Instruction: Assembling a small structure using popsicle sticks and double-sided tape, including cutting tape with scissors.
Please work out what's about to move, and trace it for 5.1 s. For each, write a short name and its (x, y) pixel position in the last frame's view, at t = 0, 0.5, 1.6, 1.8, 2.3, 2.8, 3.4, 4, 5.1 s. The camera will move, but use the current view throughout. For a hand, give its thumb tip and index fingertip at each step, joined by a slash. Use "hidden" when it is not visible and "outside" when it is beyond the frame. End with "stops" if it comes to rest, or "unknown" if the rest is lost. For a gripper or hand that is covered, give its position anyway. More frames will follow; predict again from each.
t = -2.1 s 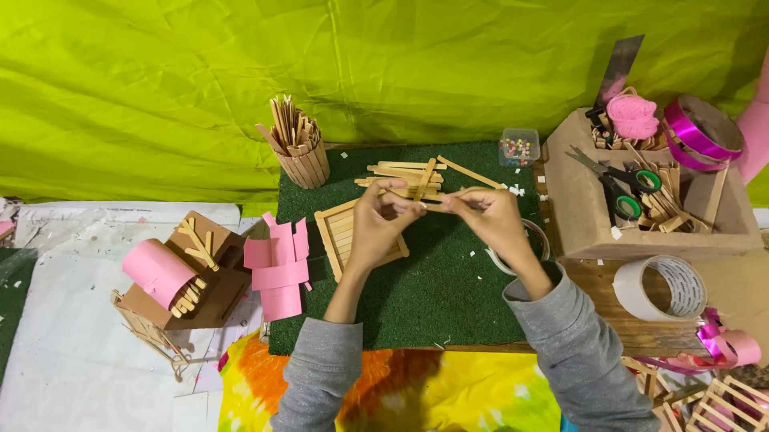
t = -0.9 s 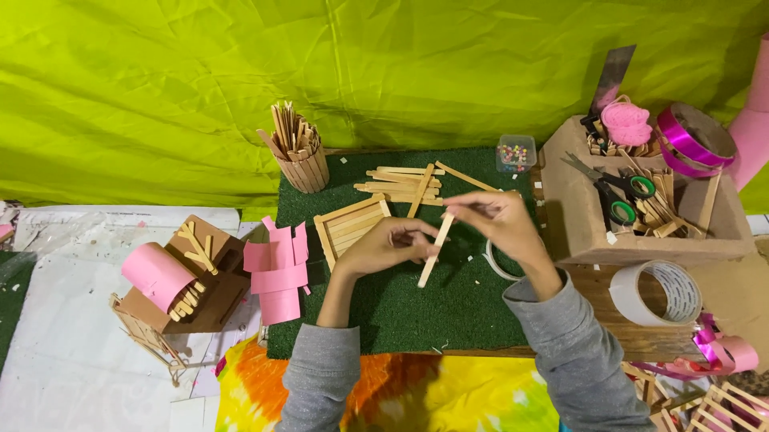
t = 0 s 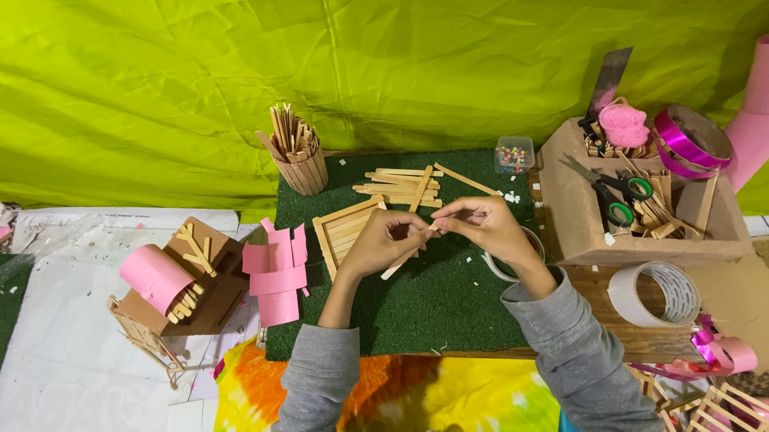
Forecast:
left hand: (430, 238)/(434, 240) (436, 239)/(441, 223) stops
right hand: (439, 225)/(433, 216) (443, 225)/(437, 206) (449, 216)/(441, 214) (447, 216)/(441, 214) (449, 218)/(442, 217) (446, 220)/(441, 216) (447, 218)/(439, 216) (447, 223)/(440, 222) (503, 200)/(505, 200)

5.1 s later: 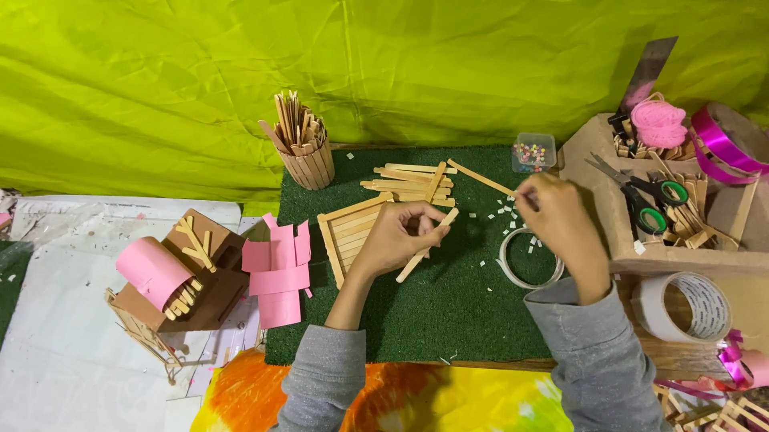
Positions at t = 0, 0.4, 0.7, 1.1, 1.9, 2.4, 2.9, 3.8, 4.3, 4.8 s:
wooden popsicle stick: (428, 245) (435, 221) (427, 208) (453, 226) (439, 245) (430, 251) stops
left hand: (445, 235)/(449, 224) (436, 207)/(427, 198) (423, 195)/(407, 196) (441, 238)/(445, 215) (453, 244)/(458, 213) (451, 242)/(453, 223) stops
right hand: (518, 201)/(520, 201) (521, 194)/(521, 190) (457, 233)/(451, 229) (480, 212)/(478, 192) (463, 218)/(462, 210) (461, 223)/(455, 223) (459, 222)/(455, 223) (461, 222)/(455, 221) (460, 224)/(454, 223) (458, 228)/(454, 228)

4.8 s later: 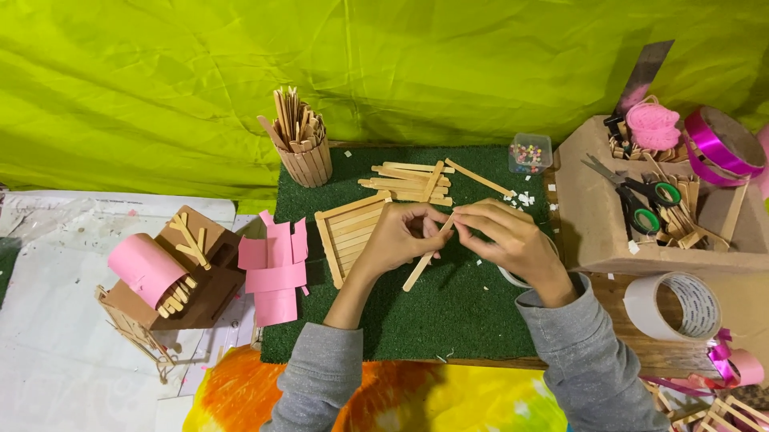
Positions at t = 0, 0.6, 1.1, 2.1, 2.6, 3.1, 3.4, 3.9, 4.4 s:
wooden popsicle stick: (429, 252) (430, 252) (430, 251) (424, 215) (424, 224) (414, 225) (392, 270) (386, 289) (386, 286)
square popsicle stick tray: (354, 234) (354, 234) (354, 234) (354, 234) (354, 234) (382, 251) (382, 259) stops
left hand: (452, 240)/(453, 224) (450, 240)/(450, 224) (448, 237)/(449, 222) (413, 196)/(406, 191) (387, 263)/(370, 244) (397, 293)/(399, 277) (370, 300)/(346, 273) (354, 319)/(340, 302) (358, 322)/(338, 300)
right hand: (456, 226)/(452, 226) (457, 223)/(454, 228) (476, 211)/(475, 210) (447, 243)/(437, 237) (447, 242)/(439, 231) (449, 247)/(441, 234) (435, 266)/(425, 255) (429, 287)/(419, 274) (430, 284)/(418, 266)

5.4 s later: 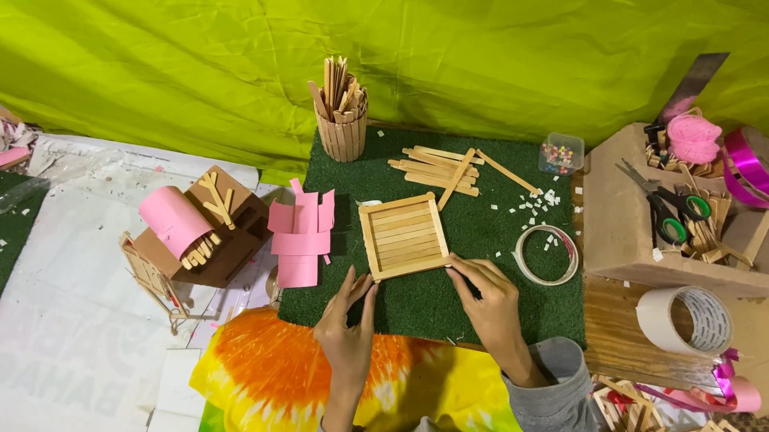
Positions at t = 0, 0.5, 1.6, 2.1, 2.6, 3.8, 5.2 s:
left hand: (375, 293)/(352, 268) (376, 293)/(348, 268) (377, 293)/(355, 270) (375, 293)/(348, 268) (375, 292)/(350, 268) (388, 283)/(381, 277) (433, 155)/(438, 148)
right hand: (448, 275)/(448, 258) (449, 277)/(447, 260) (449, 276)/(448, 258) (449, 273)/(446, 257) (450, 277)/(447, 259) (444, 271)/(444, 261) (483, 171)/(480, 174)

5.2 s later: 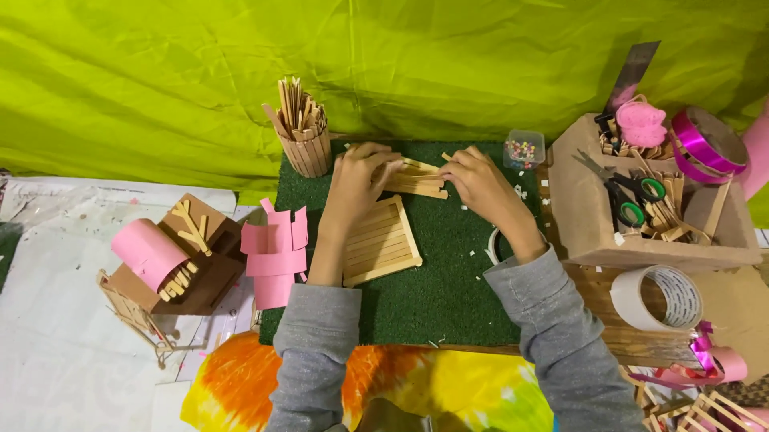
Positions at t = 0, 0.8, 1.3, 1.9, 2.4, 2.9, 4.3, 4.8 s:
wooden popsicle stick: (384, 271) (392, 264) (363, 256) (363, 256) (363, 256) (363, 256) hidden hidden
square popsicle stick tray: (377, 240) (374, 236) (347, 226) stops
wooden popsicle stick: (418, 175) (427, 195) (415, 208) (421, 231) (429, 283) stops
thin white double-sided tape roll: (511, 247) (511, 247) (511, 247) (511, 247) (511, 247) (520, 247) (438, 237) (443, 236)
left hand: (394, 166)/(399, 159) (394, 270)/(384, 255) (394, 220)/(397, 215) (394, 243)/(399, 230) (389, 282)/(397, 275) (395, 290)/(392, 266) (448, 252)/(451, 204) (449, 256)/(454, 205)
right hand: (447, 177)/(444, 180) (463, 196)/(453, 195) (449, 201)/(445, 197) (459, 231)/(453, 227) (461, 285)/(458, 282) (495, 265)/(502, 265) (447, 221)/(441, 226) (593, 205)/(588, 185)

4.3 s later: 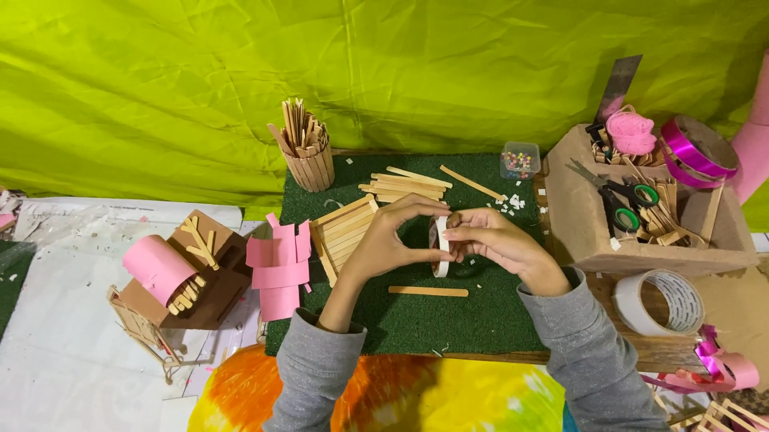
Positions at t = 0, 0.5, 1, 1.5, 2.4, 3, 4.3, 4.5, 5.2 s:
black and green scissors: (614, 192) (614, 192) (615, 193) (598, 191) (497, 247) (491, 252) (487, 246) (485, 245) (490, 238)
left hand: (450, 261)/(451, 214) (451, 265)/(454, 216) (451, 270)/(454, 220) (452, 272)/(456, 223) (449, 274)/(457, 225) (448, 283)/(458, 227) (451, 286)/(459, 224) (451, 284)/(457, 214) (440, 235)/(440, 192)
right hand: (449, 231)/(443, 236) (590, 212)/(584, 193) (627, 214)/(647, 176) (612, 210)/(609, 168) (511, 277)/(513, 252) (505, 273)/(505, 257) (506, 282)/(506, 235) (499, 283)/(503, 227) (502, 261)/(506, 228)

